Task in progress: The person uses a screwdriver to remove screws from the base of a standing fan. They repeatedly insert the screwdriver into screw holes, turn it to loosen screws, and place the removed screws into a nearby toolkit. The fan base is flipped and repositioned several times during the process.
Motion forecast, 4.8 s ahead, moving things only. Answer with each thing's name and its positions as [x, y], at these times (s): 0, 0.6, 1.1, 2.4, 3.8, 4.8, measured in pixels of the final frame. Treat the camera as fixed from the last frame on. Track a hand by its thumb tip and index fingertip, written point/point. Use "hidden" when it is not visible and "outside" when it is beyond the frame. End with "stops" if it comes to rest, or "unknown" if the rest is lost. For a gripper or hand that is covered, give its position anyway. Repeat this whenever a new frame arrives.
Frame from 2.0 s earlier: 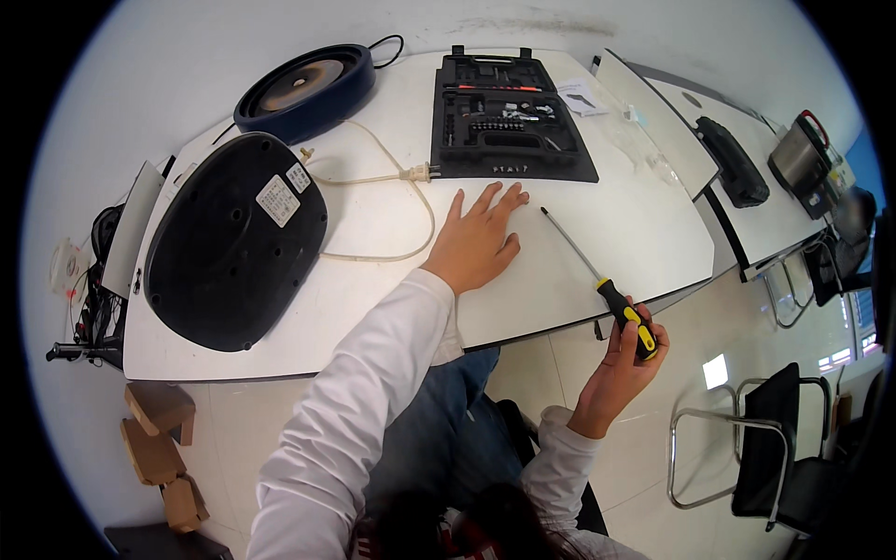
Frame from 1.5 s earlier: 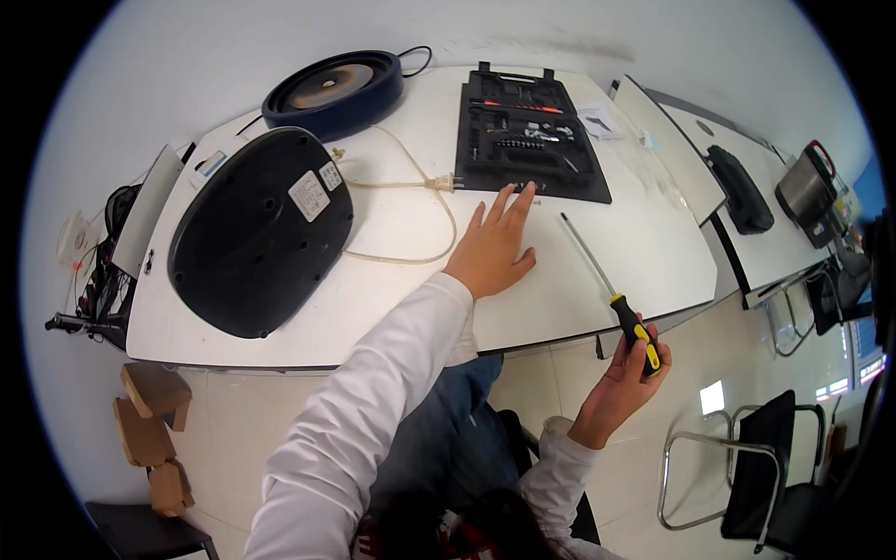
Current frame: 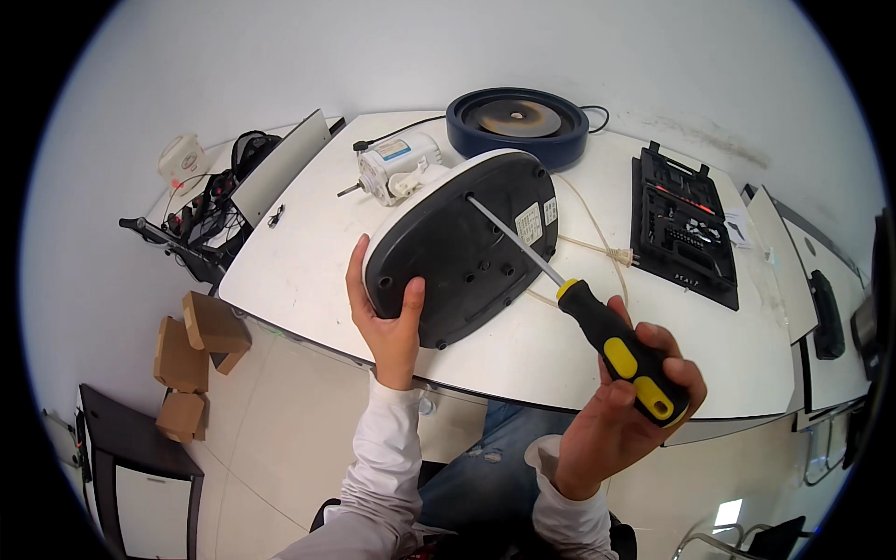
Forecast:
black and yellow screwdriver: [578, 300] [563, 299] [572, 286] [597, 316] [559, 335] [576, 316]
left hand: [425, 278]/[362, 237] [427, 277]/[367, 236] [425, 276]/[367, 235] [413, 274]/[347, 235] [390, 283]/[329, 248] [390, 285]/[331, 250]
right hand: [611, 380]/[670, 361] [575, 382]/[658, 361] [595, 383]/[656, 354] [563, 402]/[643, 348] [537, 454]/[661, 400] [566, 406]/[659, 367]

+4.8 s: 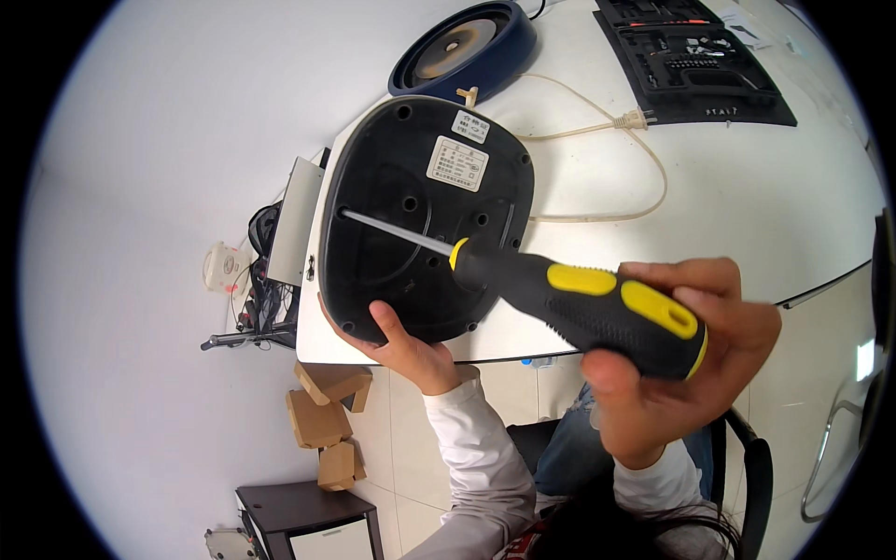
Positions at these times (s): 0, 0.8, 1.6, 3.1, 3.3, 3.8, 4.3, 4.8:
black and yellow screwdriver: [504, 270] [468, 307] [437, 323] [478, 205] [450, 217] [477, 214] [484, 206] [507, 193]
left hand: [372, 300]/[326, 289] [373, 299]/[327, 289] [378, 296]/[330, 292] [400, 278]/[348, 267] [401, 277]/[349, 265] [444, 382]/[403, 360] [511, 271]/[591, 212] [534, 221]/[613, 195]
right hand: [538, 402]/[693, 288] [504, 444]/[653, 356] [503, 425]/[611, 333] [629, 253]/[639, 156] [640, 299]/[566, 248] [632, 302]/[574, 260] [666, 299]/[575, 279] [651, 292]/[690, 174]

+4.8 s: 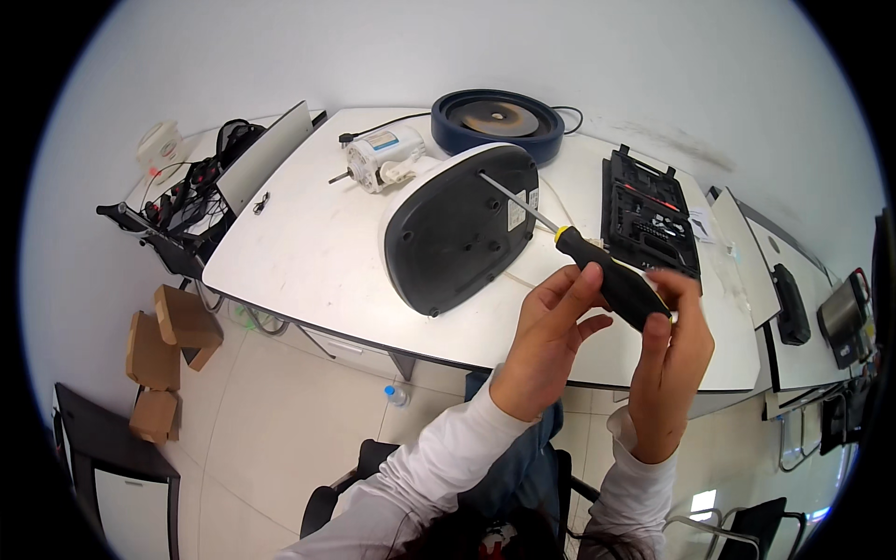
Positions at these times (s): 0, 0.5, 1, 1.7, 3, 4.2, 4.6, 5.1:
black and yellow screwdriver: [574, 245] [581, 240] [590, 234] [585, 238] [589, 240] [584, 247] [577, 250] [580, 256]
left hand: [580, 264]/[610, 272] [601, 258]/[628, 265] [610, 250]/[630, 244] [602, 260]/[620, 240] [602, 265]/[611, 242] [585, 267]/[597, 248] [573, 256]/[606, 246] [568, 272]/[583, 245]
right hand: [640, 303]/[654, 276] [645, 307]/[648, 266] [658, 293]/[662, 266] [641, 304]/[644, 276] [641, 308]/[646, 272] [623, 306]/[648, 268] [605, 326]/[619, 302] [610, 312]/[644, 283]

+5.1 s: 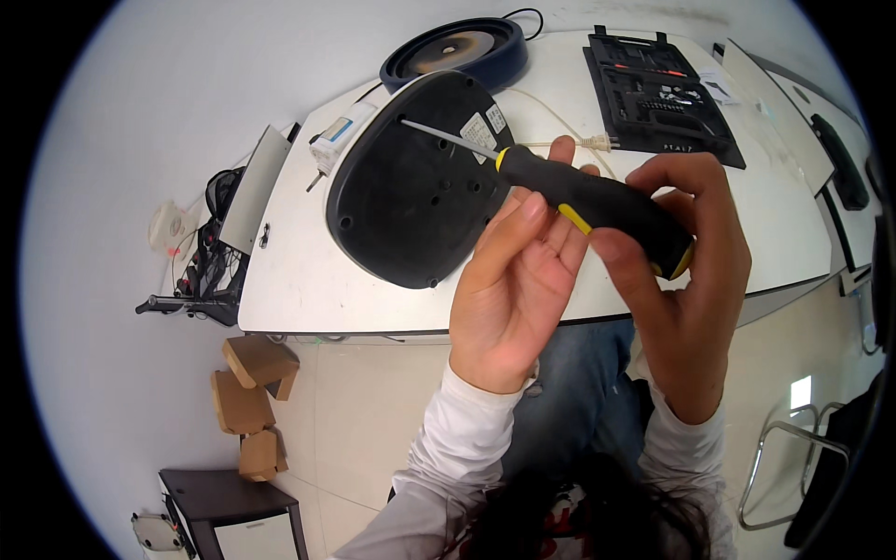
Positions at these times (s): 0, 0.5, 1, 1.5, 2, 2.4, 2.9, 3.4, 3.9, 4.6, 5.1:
black and yellow screwdriver: [532, 171] [520, 176] [531, 173] [533, 185] [532, 186] [541, 188] [558, 188] [719, 242] [763, 261] [741, 251] [754, 260]
small metal screw: hidden hidden hidden hidden hidden [423, 118] [422, 120] [588, 116] [699, 166] [689, 164] hidden
left hand: [524, 197]/[546, 153] [493, 201]/[542, 153] [486, 205]/[541, 161] [509, 207]/[558, 175] [498, 211]/[538, 170] [514, 212]/[546, 166] [543, 213]/[567, 168] [596, 220]/[593, 191] [660, 200]/[668, 183] [684, 200]/[686, 160] [686, 201]/[682, 154]
right hand: [594, 238]/[639, 178] [582, 268]/[585, 212] [612, 250]/[617, 201] [581, 275]/[629, 179] [594, 265]/[619, 218] [612, 266]/[632, 221] [628, 268]/[659, 223] [736, 314]/[780, 296] [773, 303]/[791, 293] [747, 293]/[768, 282] [760, 304]/[779, 297]

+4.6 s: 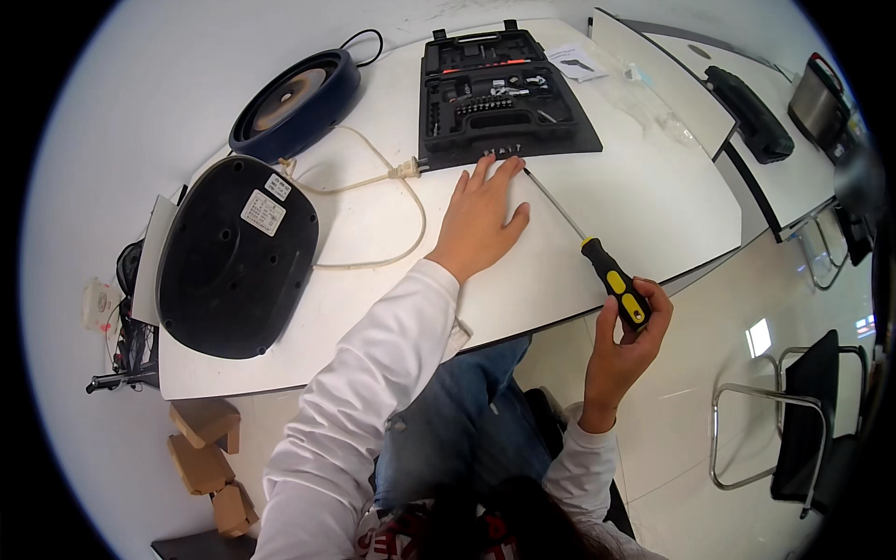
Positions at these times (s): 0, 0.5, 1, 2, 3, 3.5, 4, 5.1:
black and yellow screwdriver: [595, 253] [615, 261] [661, 261] [621, 265] [316, 279] [281, 281] [240, 297] [230, 297]
fan base with black underside: [237, 258] [237, 258] [237, 258] [215, 298] [219, 291] [218, 288] hidden [221, 285]
small metal screw: [522, 165] hidden hidden hidden [412, 179] [412, 179] hidden hidden
left hand: [520, 207]/[518, 161] [522, 208]/[510, 156] [437, 253]/[454, 179] [174, 326]/[145, 294] [159, 315]/[140, 293] [159, 314]/[140, 293] unknown
right hand: [610, 301]/[637, 283] [630, 311]/[657, 298] [686, 316]/[697, 304] [669, 308]/[676, 289] [368, 354]/[434, 288] [325, 365]/[362, 319] [274, 390]/[269, 359] [258, 372]/[246, 313]

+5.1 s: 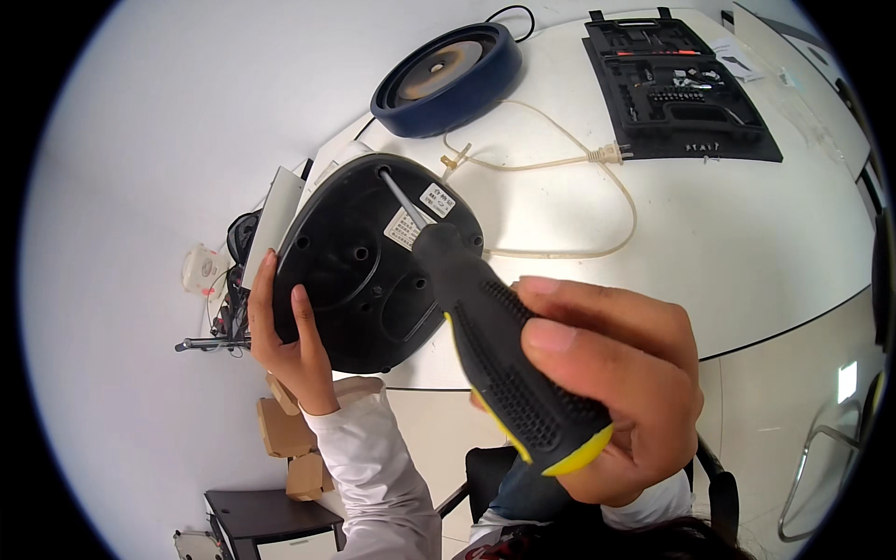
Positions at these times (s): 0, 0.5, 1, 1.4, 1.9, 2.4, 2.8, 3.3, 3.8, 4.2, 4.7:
black and yellow screwdriver: [469, 287] [476, 282] [480, 272] [486, 260] [498, 254] [531, 201] [516, 208] [505, 203] [490, 191] [500, 197] [509, 199]
fan base with black underside: [377, 262] [375, 261] [374, 261] [373, 261] [376, 260] [383, 249] [382, 251] [379, 253] [380, 251] [380, 250] [348, 254]
right hand: [479, 391]/[547, 322] [458, 374]/[544, 308] [462, 360]/[511, 291] [492, 345]/[533, 275] [517, 329]/[578, 273] [581, 271]/[621, 205] [593, 286]/[630, 181] [606, 284]/[594, 217] [604, 250]/[597, 155] [611, 276]/[554, 241] [614, 304]/[550, 255]

